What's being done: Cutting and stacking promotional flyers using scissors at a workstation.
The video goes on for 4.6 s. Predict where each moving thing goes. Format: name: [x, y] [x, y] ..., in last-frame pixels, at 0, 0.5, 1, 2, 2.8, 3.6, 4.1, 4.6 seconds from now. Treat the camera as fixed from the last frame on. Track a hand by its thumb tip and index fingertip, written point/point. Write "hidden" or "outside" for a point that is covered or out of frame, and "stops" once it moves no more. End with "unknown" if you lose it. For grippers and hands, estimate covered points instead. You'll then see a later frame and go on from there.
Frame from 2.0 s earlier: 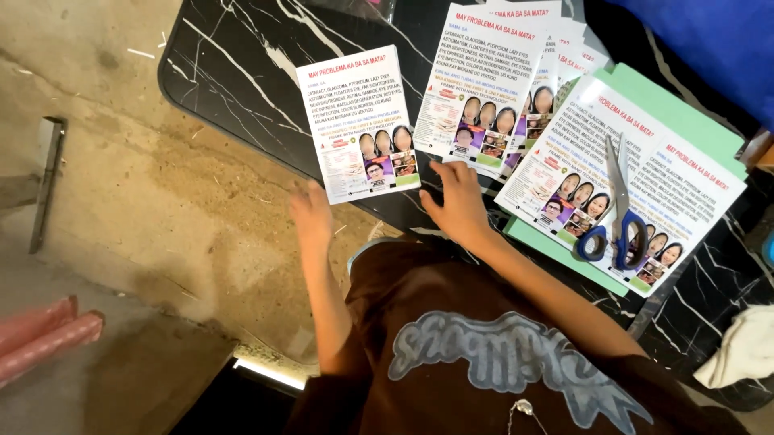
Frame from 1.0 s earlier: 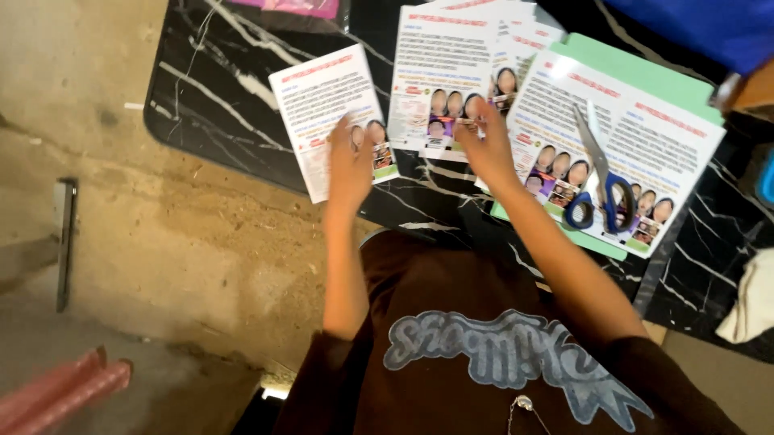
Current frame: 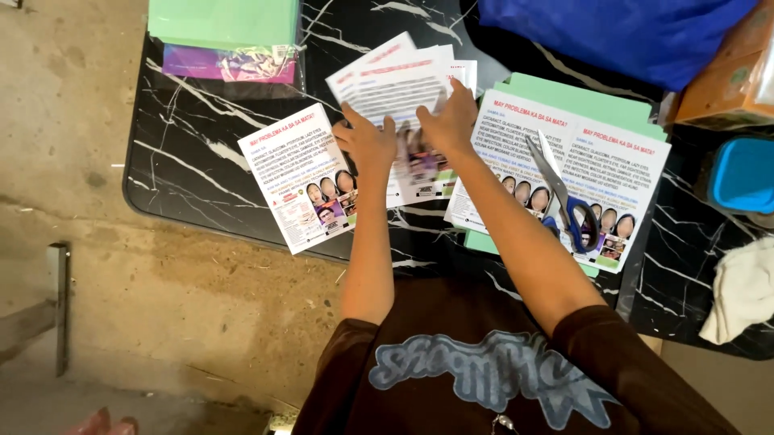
bunch of cut flyers: [402, 118] [396, 118] [392, 106] [482, 89] [522, 133] [526, 136] [512, 142] [512, 144]
left hand: [391, 120]/[341, 105] [380, 118]/[333, 108] [372, 120]/[329, 116] [373, 122]/[351, 111] [406, 138]/[376, 87] [404, 120]/[382, 107] [428, 98]/[400, 98] [433, 102]/[399, 92]
right hand: [422, 108]/[459, 78] [428, 95]/[462, 77] [419, 115]/[426, 92] [547, 62]/[528, 49] [562, 129]/[542, 115] [569, 138]/[547, 118] [557, 145]/[538, 128] [560, 145]/[539, 128]

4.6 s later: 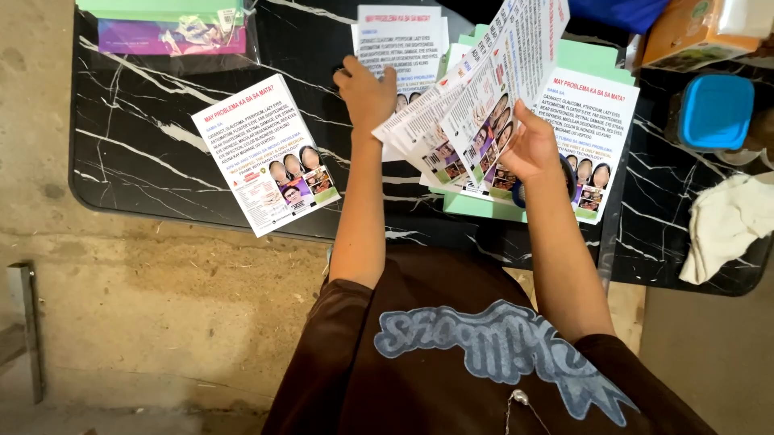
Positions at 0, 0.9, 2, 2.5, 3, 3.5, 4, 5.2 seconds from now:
bunch of cut flyers: [474, 106] [422, 71] [385, 56] [400, 85] [384, 63] [375, 47] [397, 93] [392, 70]
left hand: [392, 70]/[356, 63] [354, 57]/[369, 49] [357, 90]/[338, 70] [365, 94]/[343, 70] [368, 71]/[300, 25] [364, 70]/[327, 52] [362, 93]/[325, 61] [377, 86]/[296, 43]
right hand: [519, 101]/[499, 87] [469, 54]/[470, 34] [422, 68]/[429, 33] [433, 64]/[448, 35] [416, 64]/[452, 4] [413, 60]/[431, 13] [411, 84]/[423, 46] [414, 79]/[472, 13]

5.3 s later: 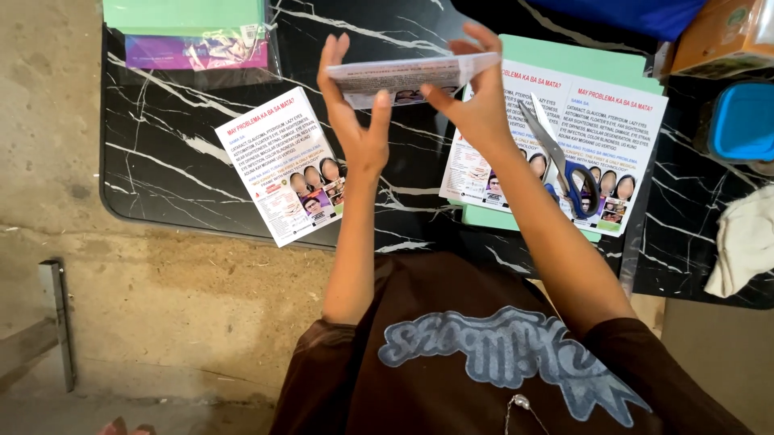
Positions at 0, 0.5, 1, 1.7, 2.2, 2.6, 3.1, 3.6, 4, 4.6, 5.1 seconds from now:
bunch of cut flyers: [406, 80] [404, 73] [405, 75] [405, 85] [387, 75] [377, 100] [367, 107] [371, 103] [376, 108] [380, 117] [385, 118]
left hand: [384, 96]/[321, 51] [351, 59]/[343, 45] [360, 77]/[335, 46] [380, 105]/[355, 99] [361, 110]/[329, 97] [359, 175]/[344, 156] [364, 164]/[338, 149] [371, 155]/[336, 139] [365, 149]/[329, 137] [364, 46]/[348, 26] [358, 52]/[346, 46]
right hand: [423, 93]/[475, 25] [475, 42]/[453, 28] [450, 74]/[455, 27] [429, 95]/[435, 76] [437, 106]/[437, 88] [432, 128]/[435, 110] [426, 140]/[431, 85] [427, 129]/[435, 101] [434, 122]/[441, 101] [405, 187]/[384, 170] [404, 189]/[386, 176]

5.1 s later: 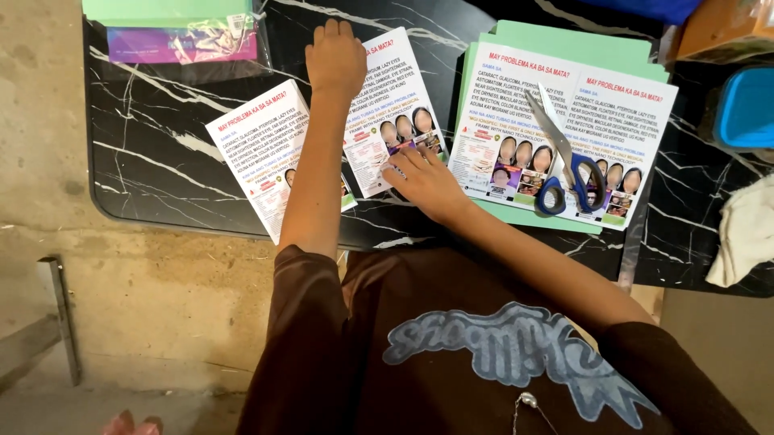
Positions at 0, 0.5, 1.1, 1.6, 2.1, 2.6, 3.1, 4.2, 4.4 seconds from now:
bunch of cut flyers: [387, 111] [450, 176] stops
blue-handled scissors: [566, 155] [566, 155] [557, 153] [674, 182] [599, 236] [585, 242] [598, 228] [599, 236] [600, 237]
two-flyer printed sheet: [561, 134] [561, 134] [561, 134] [577, 130] [626, 34] [709, 45] [749, 43] [750, 75] [742, 78]
left hand: [358, 42]/[346, 36] [408, 61]/[388, 40] [476, 147]/[456, 110] [481, 119]/[467, 116] [448, 33]/[458, 33] [470, 68]/[437, 28] [468, 45]/[423, 12] [479, 50]/[429, 16] [486, 51]/[437, 17]
right hand: [407, 184]/[388, 171] [511, 180]/[521, 163] [549, 195]/[572, 175] [606, 193]/[627, 177] [571, 290]/[582, 226] [572, 320]/[535, 247] [590, 314]/[552, 240] stops

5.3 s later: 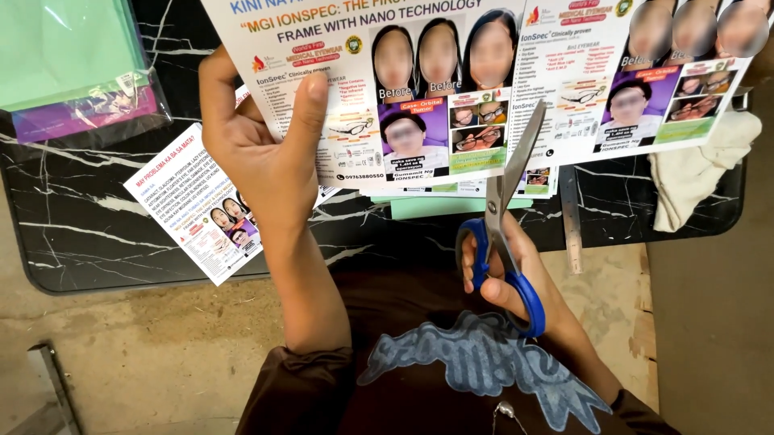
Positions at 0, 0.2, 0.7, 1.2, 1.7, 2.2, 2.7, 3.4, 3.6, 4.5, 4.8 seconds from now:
blue-handled scissors: [496, 217] [495, 216] [498, 216] [498, 216] [499, 217] [500, 217] [504, 214] [504, 218] [505, 229] [508, 247] [508, 247]
two-flyer printed sheet: [514, 66] [512, 69] [514, 73] [519, 74] [521, 75] [525, 75] [536, 76] [540, 79] [542, 84] [550, 88] [549, 85]
left hand: [318, 76]/[270, 58] [317, 78]/[269, 60] [317, 81]/[264, 55] [320, 80]/[267, 62] [317, 82]/[262, 57] [319, 84]/[261, 60] [334, 92]/[276, 70] [338, 96]/[279, 71] [340, 98]/[282, 75] [356, 116]/[307, 93] [356, 118]/[310, 94]
right hand: [489, 289]/[471, 231] [484, 287]/[472, 232] [482, 285]/[476, 238] [479, 281]/[479, 242] [470, 276]/[486, 247] [465, 274]/[488, 249] [472, 272]/[483, 238] [467, 259]/[489, 240] [468, 260]/[488, 236] [470, 256]/[479, 208] [469, 250]/[480, 209]

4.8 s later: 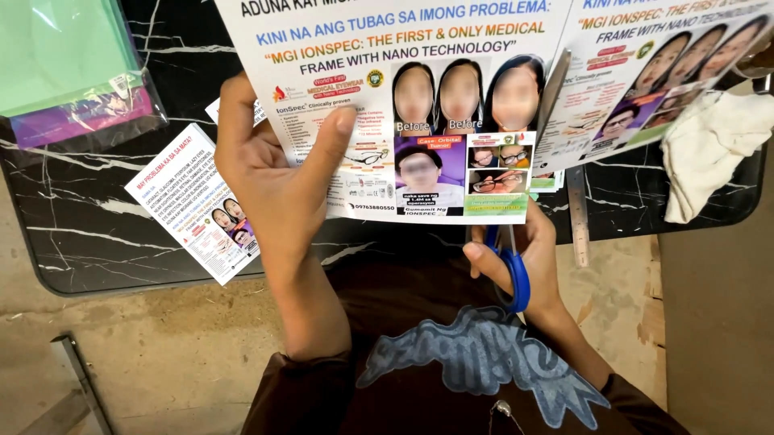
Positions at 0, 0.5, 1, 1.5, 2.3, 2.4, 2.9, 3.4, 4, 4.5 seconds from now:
blue-handled scissors: [509, 242] [508, 246] [520, 264] [520, 265] [524, 273] [528, 268] [524, 277] [523, 256] [518, 260] [531, 250]
two-flyer printed sheet: [550, 73] [540, 70] [555, 68] [559, 65] [564, 63] [565, 63] [572, 62] [565, 54] [574, 38] [579, 44]
left hand: [346, 112]/[296, 88] [345, 115]/[295, 88] [355, 127]/[306, 90] [358, 127]/[309, 90] [360, 138]/[313, 102] [362, 142]/[315, 104] [365, 144]/[320, 106] [366, 147]/[326, 107] [369, 149]/[333, 116] [370, 153]/[335, 120]
right hand: [468, 246]/[480, 203] [467, 246]/[481, 204] [474, 238]/[488, 183] [473, 238]/[492, 210] [468, 238]/[494, 194] [478, 238]/[496, 188] [480, 222]/[494, 191] [474, 213]/[491, 176] [473, 212]/[492, 174] [503, 179]/[503, 150]

